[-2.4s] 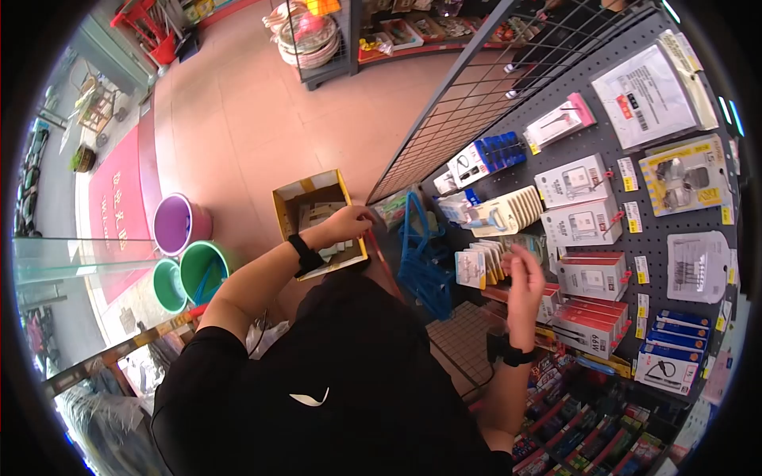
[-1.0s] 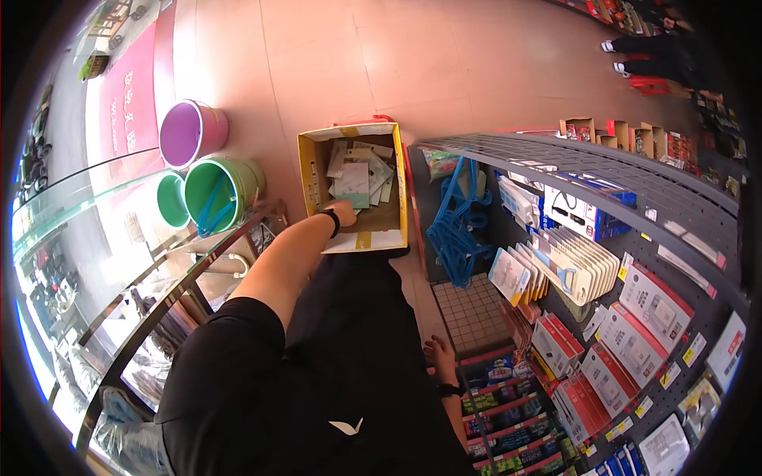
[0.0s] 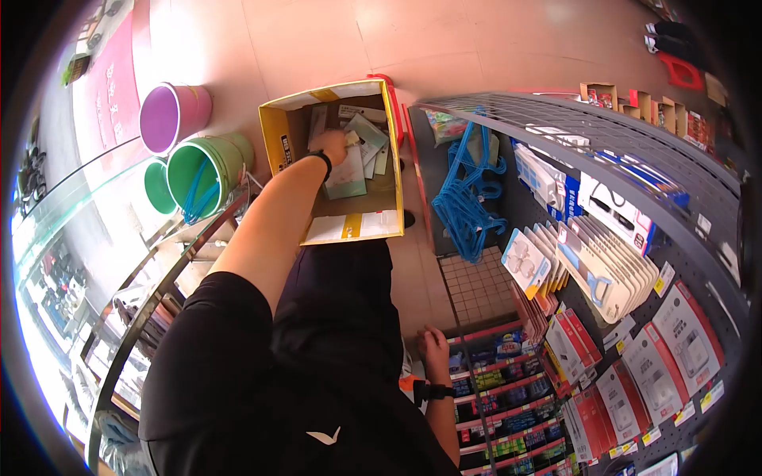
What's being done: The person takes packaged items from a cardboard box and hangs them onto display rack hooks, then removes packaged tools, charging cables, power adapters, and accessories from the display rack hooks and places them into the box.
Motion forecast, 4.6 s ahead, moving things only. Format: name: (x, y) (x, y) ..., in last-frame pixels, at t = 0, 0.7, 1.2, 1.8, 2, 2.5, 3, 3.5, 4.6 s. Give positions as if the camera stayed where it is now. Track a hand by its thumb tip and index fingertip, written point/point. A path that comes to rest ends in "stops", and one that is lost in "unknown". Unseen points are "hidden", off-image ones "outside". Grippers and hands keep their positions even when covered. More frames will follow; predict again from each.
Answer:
packaged mirror, white and mint with cartoon print: (345, 174) (361, 202) (506, 399) (685, 390) hidden hidden hidden hidden hidden
left hand: (340, 148)/(342, 137) (361, 235)/(357, 224) outside unknown
right hand: (428, 332)/(426, 326) (455, 336)/(453, 325) (498, 431)/(529, 407) unknown

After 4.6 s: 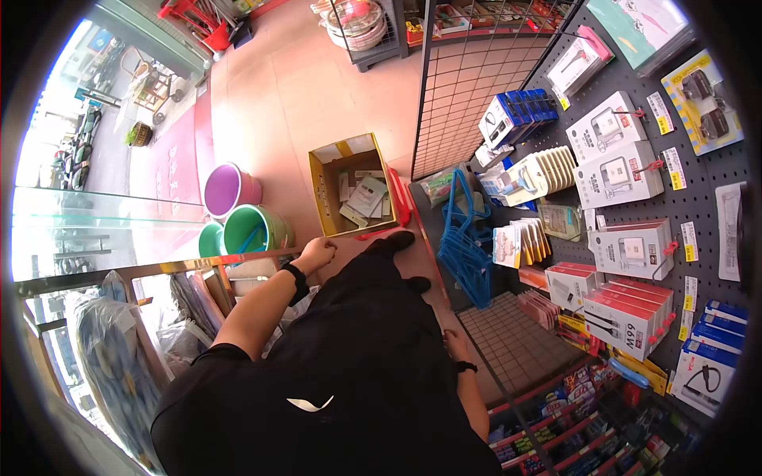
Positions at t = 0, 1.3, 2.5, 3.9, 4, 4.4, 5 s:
packaged mirror, white and mint with barcode label: (367, 196) (369, 198) (370, 190) (452, 320) (476, 309) (543, 232) outside
left hand: (332, 249)/(335, 249) (356, 216)/(357, 215) (355, 204)/(350, 205) (438, 312)/(475, 298) (437, 307)/(470, 277) (458, 246)/(472, 227) outside
right hand: (446, 330)/(444, 330) (430, 306)/(430, 307) (422, 336)/(421, 337) (449, 325)/(453, 313) (472, 329)/(473, 315) (543, 270)/(545, 244) unknown

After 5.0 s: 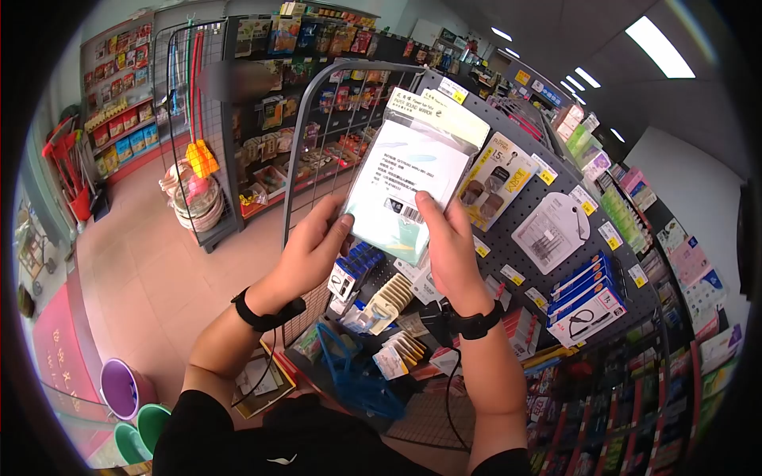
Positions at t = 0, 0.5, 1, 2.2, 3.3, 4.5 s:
packaged mirror, white and mint with barcode label: (411, 178) (417, 163) (427, 149) (417, 181) stops
left hand: (350, 218)/(358, 204) (361, 192)/(367, 183) (375, 176)/(375, 172) (256, 438)/(251, 438) (259, 390)/(260, 391) (262, 378)/(264, 382)
right hand: (425, 194)/(413, 183) (425, 175)/(416, 168) (417, 209)/(423, 200) (395, 454)/(392, 454) (378, 429)/(377, 430) (368, 444)/(370, 447)

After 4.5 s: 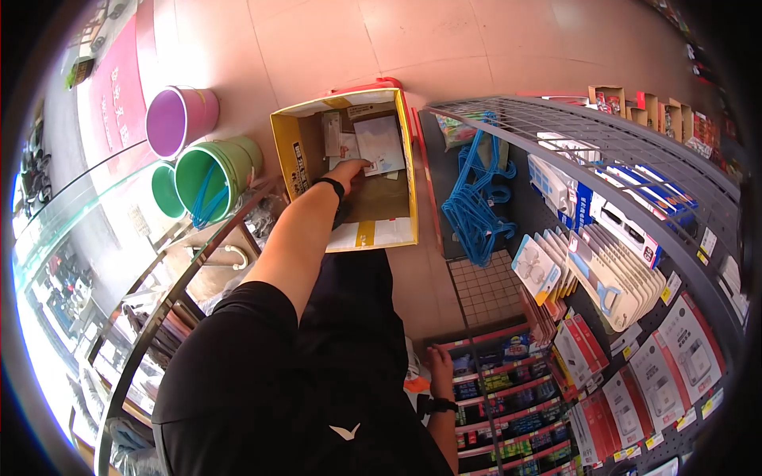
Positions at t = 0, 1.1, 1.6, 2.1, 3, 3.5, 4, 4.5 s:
packaged mirror, pale blue and white: (379, 143) (461, 368) hidden hidden hidden hidden hidden hidden
left hand: (369, 163)/(369, 165) (427, 374)/(434, 360) unknown
right hand: (435, 349)/(432, 345) (470, 357)/(472, 342) outside unknown

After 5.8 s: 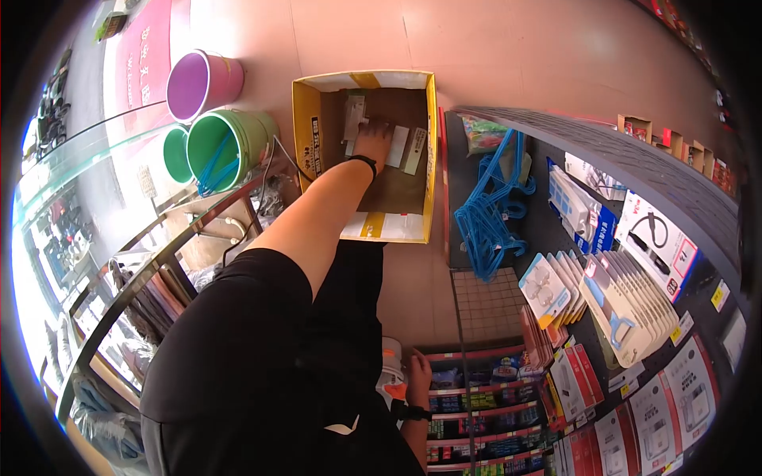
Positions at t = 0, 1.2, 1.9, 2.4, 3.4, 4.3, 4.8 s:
packaged mirror, white with red house print: (394, 145) (372, 263) hidden hidden hidden hidden hidden
left hand: (378, 150)/(389, 124) (361, 250)/(370, 232) unknown
right hand: (416, 357)/(414, 351) (446, 368)/(447, 357) unknown

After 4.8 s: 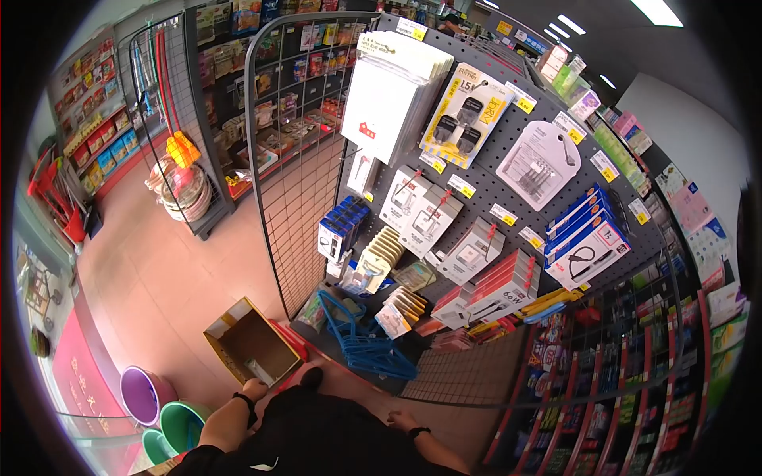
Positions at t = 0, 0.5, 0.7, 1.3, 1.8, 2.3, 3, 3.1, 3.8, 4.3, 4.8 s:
small narrow clear packet with green header: (261, 371) (261, 371) (261, 371) (261, 371) (261, 371) (261, 371) (261, 371) (261, 371) (264, 374) (267, 376) (260, 341)
left hand: (266, 388)/(265, 388) (266, 387)/(266, 388) (265, 387)/(265, 387) (266, 387)/(265, 388) (265, 387)/(264, 387) (263, 385)/(262, 386) (265, 383)/(264, 383) (265, 382)/(264, 383) (257, 362)/(251, 359) (257, 362)/(254, 363) (252, 333)/(251, 332)
right hand: (388, 414)/(388, 415) (390, 414)/(389, 416) (389, 414)/(387, 415) (388, 415)/(387, 416) (387, 414)/(386, 416) (386, 412)/(385, 415) (381, 404)/(382, 404) (377, 403)/(378, 401) (379, 418)/(380, 420) (378, 424)/(380, 428) (374, 414)/(373, 414)

